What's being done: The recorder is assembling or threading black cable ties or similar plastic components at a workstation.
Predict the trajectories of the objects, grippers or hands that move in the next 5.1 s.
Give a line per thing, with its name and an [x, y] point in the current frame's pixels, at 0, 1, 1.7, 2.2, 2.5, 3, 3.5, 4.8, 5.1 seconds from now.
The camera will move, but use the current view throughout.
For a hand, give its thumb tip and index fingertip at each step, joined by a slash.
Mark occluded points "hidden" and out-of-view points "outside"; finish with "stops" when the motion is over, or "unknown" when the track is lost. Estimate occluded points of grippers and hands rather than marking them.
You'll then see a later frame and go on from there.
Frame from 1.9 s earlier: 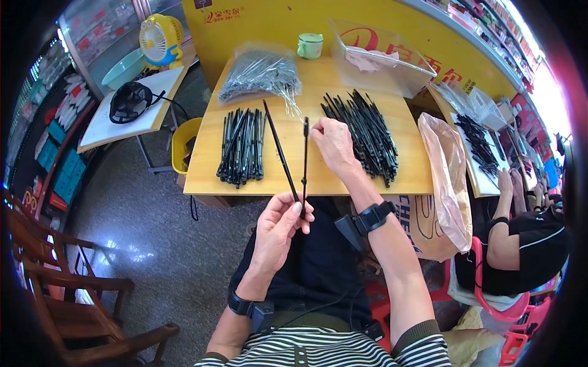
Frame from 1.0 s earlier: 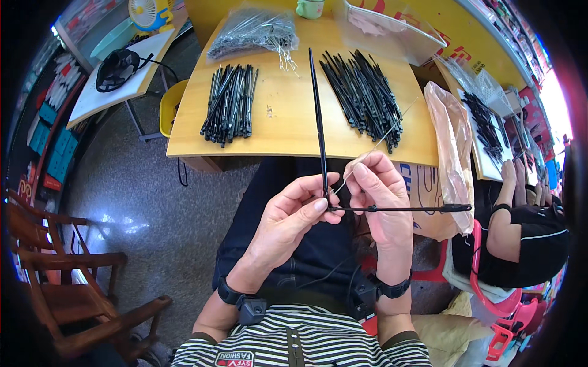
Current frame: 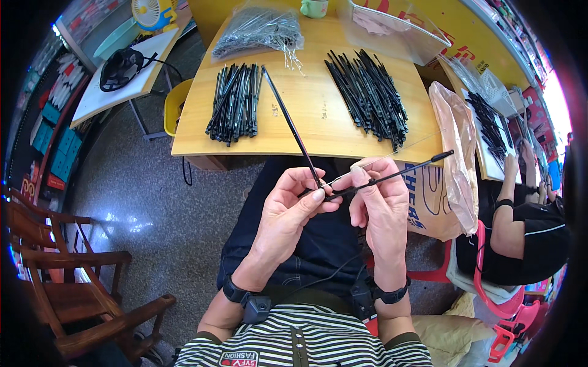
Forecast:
black hinged umbrella rib: [320, 183] [329, 186] [336, 169] [348, 162] [349, 158] [337, 147] [243, 85] hidden hidden
thin metal wire spring: [367, 166] [369, 168] [373, 159] [366, 154] [366, 149] [352, 139] hidden hidden hidden
small bundle of black ribs: [235, 103] [235, 103] [235, 103] [235, 103] [235, 103] [235, 103] [235, 103] [231, 146] [232, 171]
left hand: [320, 189]/[320, 177] [331, 190]/[331, 186] [327, 192]/[324, 190] [339, 179]/[340, 179] [338, 180]/[338, 179] [326, 173]/[326, 170] [239, 106]/[235, 108] [225, 147]/[248, 137] [234, 168]/[249, 155]
right hand: [362, 169]/[360, 172] [375, 162]/[372, 166] [368, 165]/[353, 149] [358, 164]/[347, 161] [354, 165]/[356, 160] [333, 151]/[340, 154] [259, 84]/[262, 82] [241, 167]/[234, 124] [248, 192]/[231, 147]

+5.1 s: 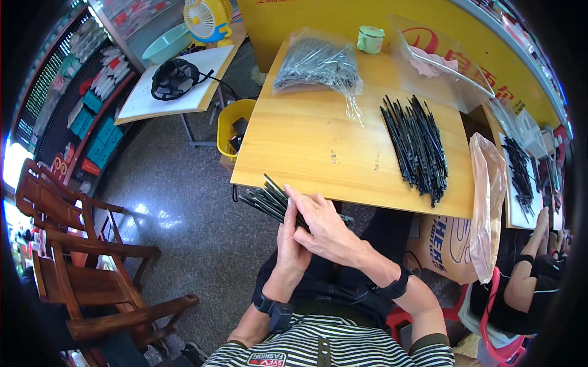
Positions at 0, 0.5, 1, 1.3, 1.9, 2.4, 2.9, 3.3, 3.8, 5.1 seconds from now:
small bundle of black ribs: [288, 207] [298, 207] [348, 140] [358, 134] [353, 118] [448, 125] [505, 183] [454, 163] [444, 180] [438, 189]
left hand: [288, 203]/[302, 190] [305, 215]/[308, 199] [356, 142]/[353, 136] [379, 138]/[357, 107] [358, 122]/[346, 95] [417, 117]/[419, 98] [482, 210]/[496, 195] [476, 221]/[482, 195] [460, 239]/[475, 206] [466, 245]/[467, 234]
right hand: [300, 228]/[290, 187] [311, 228]/[320, 178] [341, 164]/[382, 116] [366, 139]/[356, 120] [331, 141]/[350, 108] [443, 154]/[453, 145] [485, 186]/[483, 186] [440, 183]/[439, 187] [468, 217]/[466, 219] [430, 199]/[428, 199]

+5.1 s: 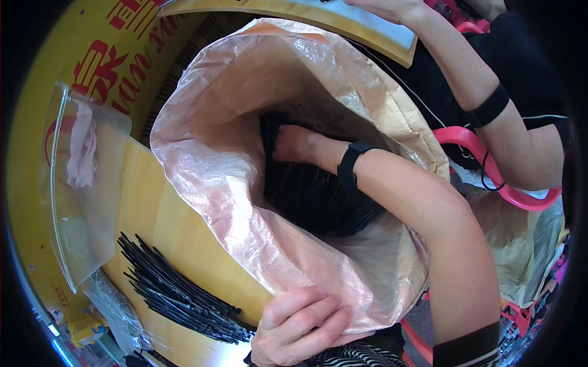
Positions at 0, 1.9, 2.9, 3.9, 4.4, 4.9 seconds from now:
left hand: [359, 327]/[347, 311] outside [305, 351]/[302, 342] [306, 325]/[304, 318] [308, 317]/[306, 308] [276, 327]/[273, 316]
right hand: [287, 156]/[287, 156] [528, 196]/[522, 189] unknown

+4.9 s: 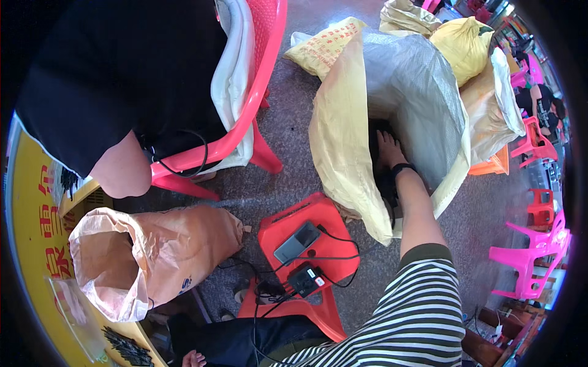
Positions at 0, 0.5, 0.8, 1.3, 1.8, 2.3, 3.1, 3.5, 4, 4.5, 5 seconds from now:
handful of black ribs: hidden hidden hidden hidden [375, 144] [382, 152] hidden hidden [408, 124] [430, 112] [492, 56]
left hand: [193, 358]/[195, 352] [190, 349]/[191, 344] [188, 343]/[190, 338] [186, 332]/[189, 329] [186, 326]/[189, 323] [184, 339]/[187, 335] [188, 347]/[189, 342] [188, 354]/[188, 349] [188, 356]/[187, 350] [185, 350]/[186, 344] [189, 349]/[191, 344]
right hand: [380, 163]/[380, 130] [380, 159]/[378, 137] [378, 164]/[375, 143] [371, 173]/[370, 151] [365, 172]/[365, 150] [362, 168]/[363, 149] [374, 164]/[372, 151] [381, 145]/[382, 135] [401, 137]/[407, 119] [417, 127]/[428, 102] [480, 54]/[482, 43]

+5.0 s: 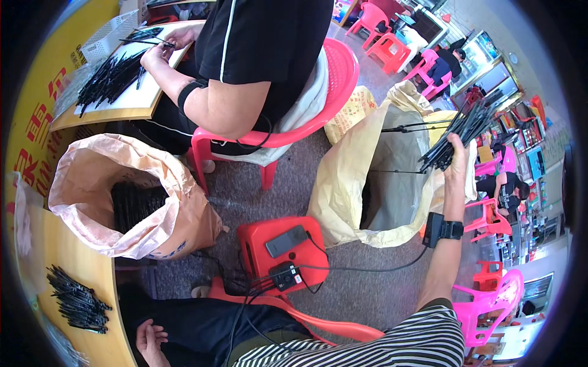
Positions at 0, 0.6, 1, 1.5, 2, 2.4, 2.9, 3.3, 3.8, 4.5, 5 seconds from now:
handful of black ribs: [458, 136] [515, 132] [483, 128] [51, 242] [70, 306] [71, 317] hidden hidden hidden hidden hidden
left hand: [147, 325]/[149, 320] [288, 306]/[302, 295] [291, 325]/[208, 192] [67, 338]/[64, 320] [80, 334]/[82, 312] [76, 335]/[78, 326] [82, 333]/[81, 335] [74, 303]/[69, 310] [71, 318]/[67, 311] [99, 359]/[80, 338] unknown
right hand: [450, 134]/[454, 128] [518, 132]/[507, 111] [526, 168]/[482, 39] [62, 270]/[50, 237] [80, 323]/[68, 285] [77, 330]/[63, 291] [61, 282]/[56, 257] [70, 280]/[65, 253] [63, 268]/[61, 240] unknown

